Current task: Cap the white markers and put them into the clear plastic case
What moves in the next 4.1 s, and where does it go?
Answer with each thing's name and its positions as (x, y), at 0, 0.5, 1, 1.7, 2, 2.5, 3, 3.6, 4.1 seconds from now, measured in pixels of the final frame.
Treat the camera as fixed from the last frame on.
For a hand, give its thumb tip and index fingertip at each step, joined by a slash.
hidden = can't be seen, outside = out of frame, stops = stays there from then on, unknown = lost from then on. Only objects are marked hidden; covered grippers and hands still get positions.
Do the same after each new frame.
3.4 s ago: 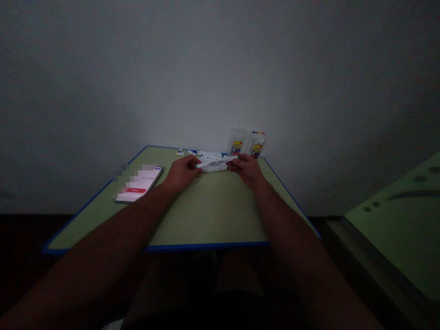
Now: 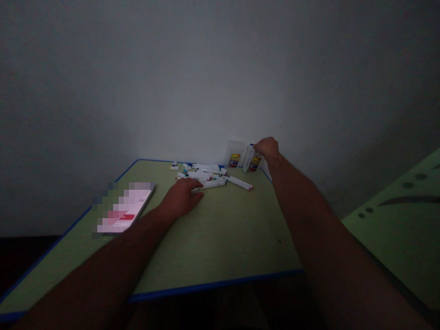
left hand: (201, 193)/(202, 187) (201, 193)/(202, 187) (200, 192)/(201, 186) (180, 183)/(186, 178) (175, 180)/(182, 175) stops

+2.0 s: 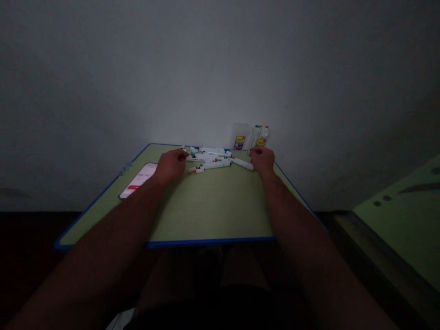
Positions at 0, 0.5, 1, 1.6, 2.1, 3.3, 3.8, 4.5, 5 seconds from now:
white marker with black ends: (217, 164) (217, 164) (217, 164) (217, 166) (218, 167) (231, 168) (233, 167) (234, 164) (237, 159)
left hand: (182, 159)/(188, 156) (182, 159)/(187, 155) (182, 161)/(189, 158) (183, 162)/(189, 158) (181, 160)/(188, 156) (187, 165)/(190, 163) (187, 166)/(190, 164) (187, 167)/(190, 164) (203, 172)/(204, 167)
right hand: (252, 151)/(250, 150) (241, 158)/(237, 155) (224, 169)/(219, 162) (222, 171)/(219, 165) (224, 170)/(221, 165) (228, 164)/(228, 163) (229, 163)/(231, 162) (231, 162)/(232, 161) (236, 160)/(234, 161)

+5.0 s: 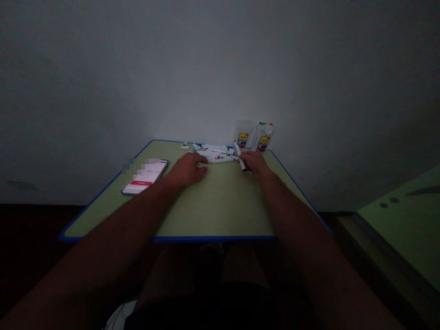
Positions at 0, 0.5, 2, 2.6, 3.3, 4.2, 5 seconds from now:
left hand: (206, 169)/(207, 164) (216, 178)/(219, 173) (210, 178)/(213, 176) (207, 173)/(209, 172) (226, 146)/(226, 147) (231, 152)/(230, 151) (230, 149)/(227, 148)
right hand: (239, 158)/(237, 158) (239, 158)/(237, 159) (240, 158)/(238, 158) (243, 157)/(242, 157) (246, 162)/(246, 163) stops

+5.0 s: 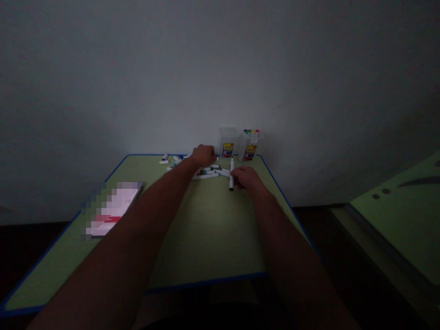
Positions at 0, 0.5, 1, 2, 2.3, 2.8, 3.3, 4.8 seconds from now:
white marker with black ends: (232, 174) (223, 177) (215, 184) (211, 187) (211, 188) (212, 189) (211, 189) (214, 185)
white marker cap with black end: hidden (195, 176) (186, 189) (183, 191) (182, 194) (183, 191) (183, 191) (178, 187)
left hand: (215, 159)/(213, 157) (193, 176)/(194, 179) (186, 187)/(189, 186) (184, 189)/(185, 184) (186, 188)/(184, 185) (182, 188)/(182, 182) (183, 188)/(184, 183) (178, 185)/(177, 183)
right hand: (231, 175)/(230, 176) (223, 178)/(222, 179) (214, 182)/(213, 182) (211, 185)/(208, 179) (207, 185)/(209, 180) (207, 186)/(209, 180) (204, 187)/(208, 180) (211, 183)/(211, 181)

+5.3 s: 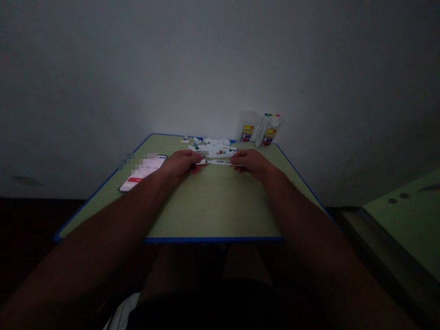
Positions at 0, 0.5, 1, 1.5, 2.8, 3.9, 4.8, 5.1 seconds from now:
left hand: (202, 160)/(202, 158) (207, 164)/(206, 162) (208, 164)/(208, 163) (204, 163)/(205, 162) (204, 159)/(202, 158) (207, 159)/(206, 155) (209, 160)/(208, 155) (211, 162)/(211, 155)

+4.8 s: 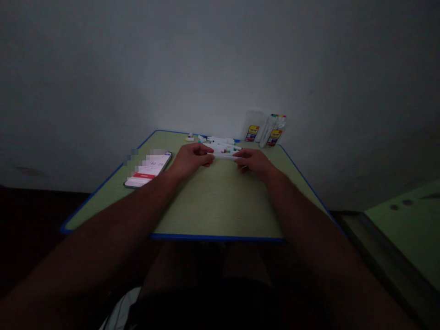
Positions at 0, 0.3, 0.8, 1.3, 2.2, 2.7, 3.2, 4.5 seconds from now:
right hand: (234, 162)/(233, 157) (234, 163)/(233, 158) (231, 157)/(230, 153) (227, 160)/(225, 151) (232, 160)/(231, 156) (230, 160)/(231, 157) (229, 160)/(231, 156) (244, 146)/(246, 144)

